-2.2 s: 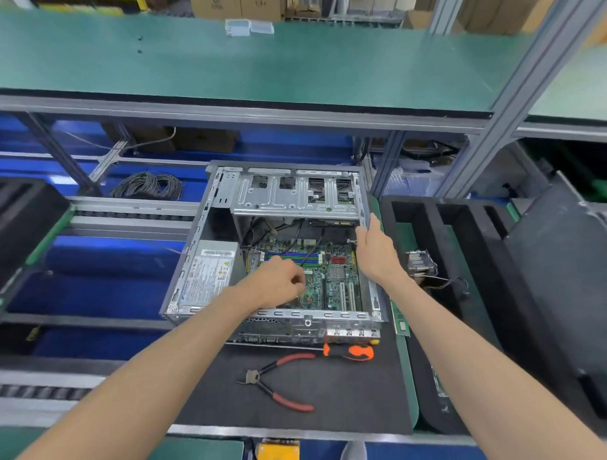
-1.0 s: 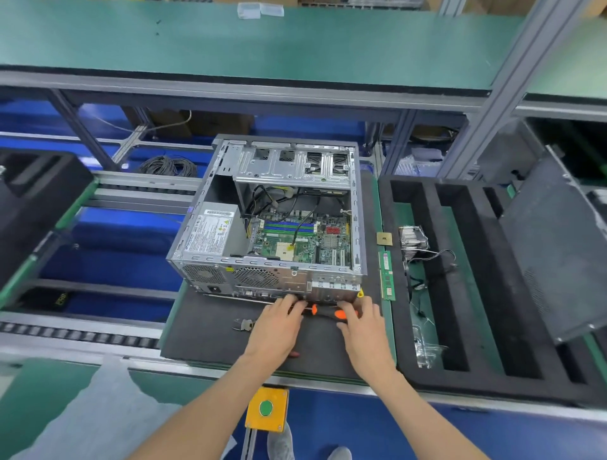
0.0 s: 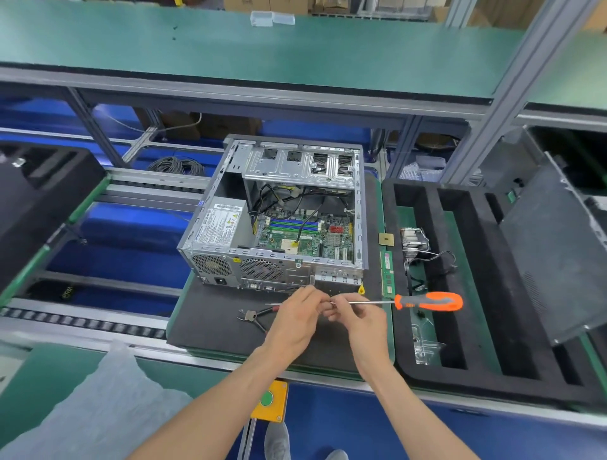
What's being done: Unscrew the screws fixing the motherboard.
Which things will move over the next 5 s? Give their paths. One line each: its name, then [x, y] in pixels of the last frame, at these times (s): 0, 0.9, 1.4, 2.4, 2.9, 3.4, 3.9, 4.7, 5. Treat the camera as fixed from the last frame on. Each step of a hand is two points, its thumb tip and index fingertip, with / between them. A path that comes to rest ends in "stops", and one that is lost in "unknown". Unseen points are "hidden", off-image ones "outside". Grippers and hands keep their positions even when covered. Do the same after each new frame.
long screwdriver with orange and gray handle: [415, 302] [327, 88] [304, 136] [275, 148] [259, 150] [260, 148] [261, 148] [261, 144] [257, 165]
left hand: [320, 303]/[326, 303] [303, 204]/[306, 202] [277, 199]/[278, 192] [263, 197]/[253, 199] [243, 188]/[262, 171] [255, 174]/[258, 167] [255, 174]/[259, 167] [257, 175]/[261, 171] [261, 179]/[266, 179]
right hand: [337, 296]/[330, 297] [304, 158]/[305, 184] [274, 173]/[272, 185] [257, 179]/[254, 187] [250, 180]/[246, 185] [257, 178]/[258, 186] [256, 178]/[259, 187] [262, 163]/[263, 147] [228, 104]/[251, 105]

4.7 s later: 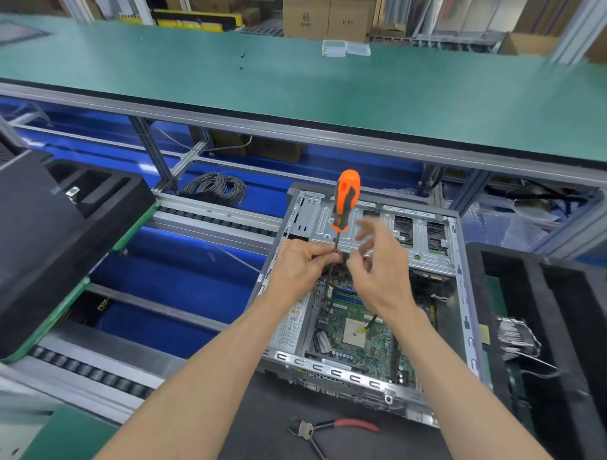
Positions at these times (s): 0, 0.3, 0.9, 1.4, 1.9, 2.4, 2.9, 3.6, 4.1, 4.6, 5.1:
long screwdriver with orange and gray handle: [343, 212] [341, 246] [343, 230] [348, 229] [350, 228] [349, 230] [343, 230] [351, 212] [348, 215] [350, 213] [344, 212]
left hand: [335, 252]/[341, 248] [339, 257]/[344, 256] [339, 261]/[342, 261] [339, 262]/[341, 263] [340, 266]/[341, 268] [341, 267]/[340, 272] [345, 270]/[339, 272] stops
right hand: [351, 248]/[352, 224] [323, 180]/[353, 182] [325, 193]/[353, 191] [331, 193]/[356, 195] [333, 189]/[361, 197] [335, 196]/[357, 196] [342, 200]/[348, 199] [350, 220]/[343, 211] [345, 222]/[339, 203] [344, 218]/[345, 203] [334, 214]/[339, 202]

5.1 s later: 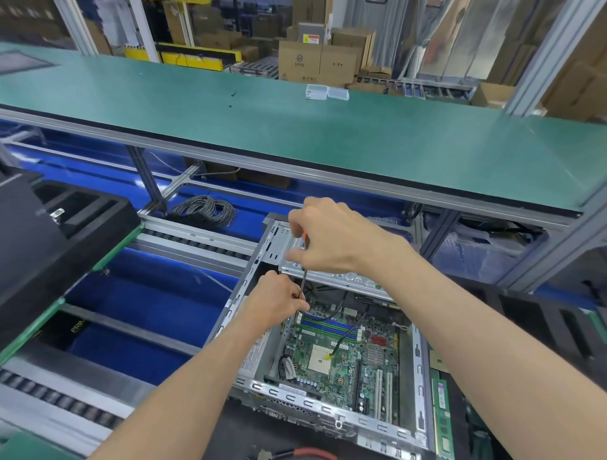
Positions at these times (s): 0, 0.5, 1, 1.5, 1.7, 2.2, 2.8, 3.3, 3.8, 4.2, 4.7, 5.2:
long screwdriver with orange and gray handle: [306, 244] [304, 273] [305, 271] [304, 274] [306, 257] [302, 244] [310, 235] [309, 240] [317, 239] [344, 239] [394, 238] [400, 236]
left hand: [309, 300]/[303, 300] [311, 300]/[303, 301] [312, 301]/[300, 299] [306, 302]/[302, 304] [305, 303]/[301, 306] [303, 300]/[302, 305] [312, 302]/[294, 304] [297, 303]/[300, 310] [310, 307]/[297, 307] [296, 307]/[306, 307] [326, 337]/[320, 328] [320, 336]/[318, 338]
right hand: [290, 247]/[297, 236] [287, 240]/[305, 234] [285, 239]/[311, 235] [284, 240]/[303, 231] [310, 237]/[305, 237] [307, 245]/[287, 230] [289, 244]/[303, 224] [289, 251]/[306, 237] [294, 242]/[319, 249] [319, 238]/[345, 251] [366, 237]/[393, 252] [374, 233]/[401, 249]

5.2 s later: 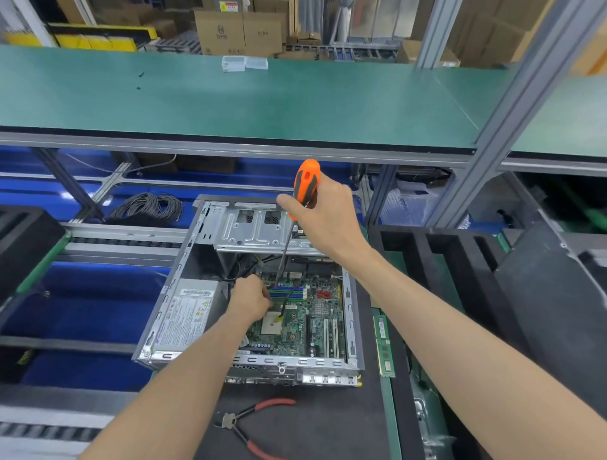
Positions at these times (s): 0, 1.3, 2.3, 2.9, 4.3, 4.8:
long screwdriver with orange and gray handle: [303, 191] [328, 204] [313, 209] [310, 229] [314, 235] [318, 225]
left hand: [267, 302]/[266, 304] [295, 300]/[311, 291] [312, 291]/[309, 291] [312, 293]/[307, 290] [318, 285]/[311, 284] [319, 286]/[311, 287]
right hand: [280, 192]/[305, 203] [307, 201]/[330, 213] [297, 196]/[314, 192] [299, 205]/[312, 202] [305, 203]/[316, 203] [316, 209]/[319, 210]

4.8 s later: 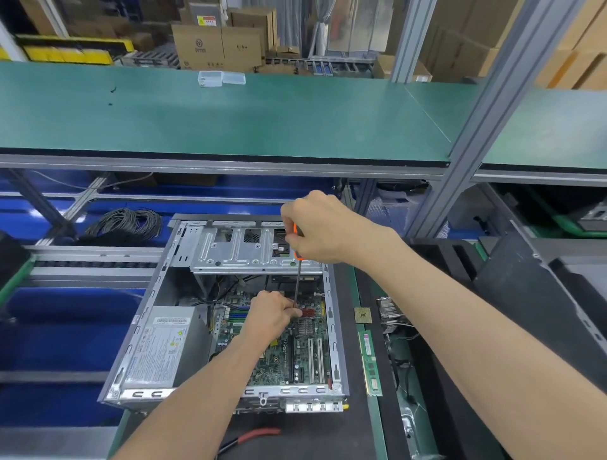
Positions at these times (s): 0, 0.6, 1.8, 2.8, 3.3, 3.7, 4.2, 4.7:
left hand: [302, 305]/[294, 306] [301, 307]/[291, 308] [304, 307]/[291, 305] [284, 318]/[285, 314] [291, 319]/[286, 310] stops
right hand: [293, 230]/[296, 231] [304, 243]/[285, 244] [284, 222]/[313, 218] [284, 226]/[290, 227] [300, 240]/[288, 241] [294, 233]/[296, 233] [296, 236]/[291, 240] [304, 246]/[286, 244]

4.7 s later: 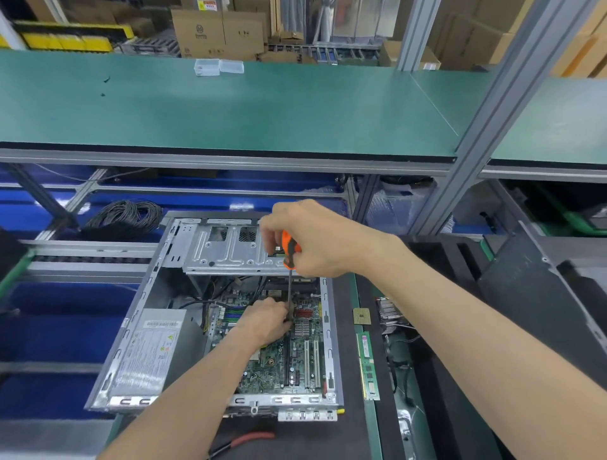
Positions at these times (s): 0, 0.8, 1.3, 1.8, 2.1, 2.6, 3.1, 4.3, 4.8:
long screwdriver with orange and gray handle: [289, 251] [316, 232] [314, 227] [320, 230] [321, 231] [325, 232] [325, 234] [324, 248] [322, 245]
left hand: [289, 319]/[283, 310] [290, 318]/[285, 310] [276, 303]/[268, 307] [305, 303]/[311, 298] [318, 303]/[316, 298] stops
right hand: [297, 252]/[277, 249] [290, 238]/[310, 238] [297, 224]/[315, 223] [295, 226]/[313, 223] [293, 227]/[312, 223] [300, 227]/[319, 228] [300, 231]/[320, 229] [319, 250]/[306, 243] [302, 250]/[306, 235]

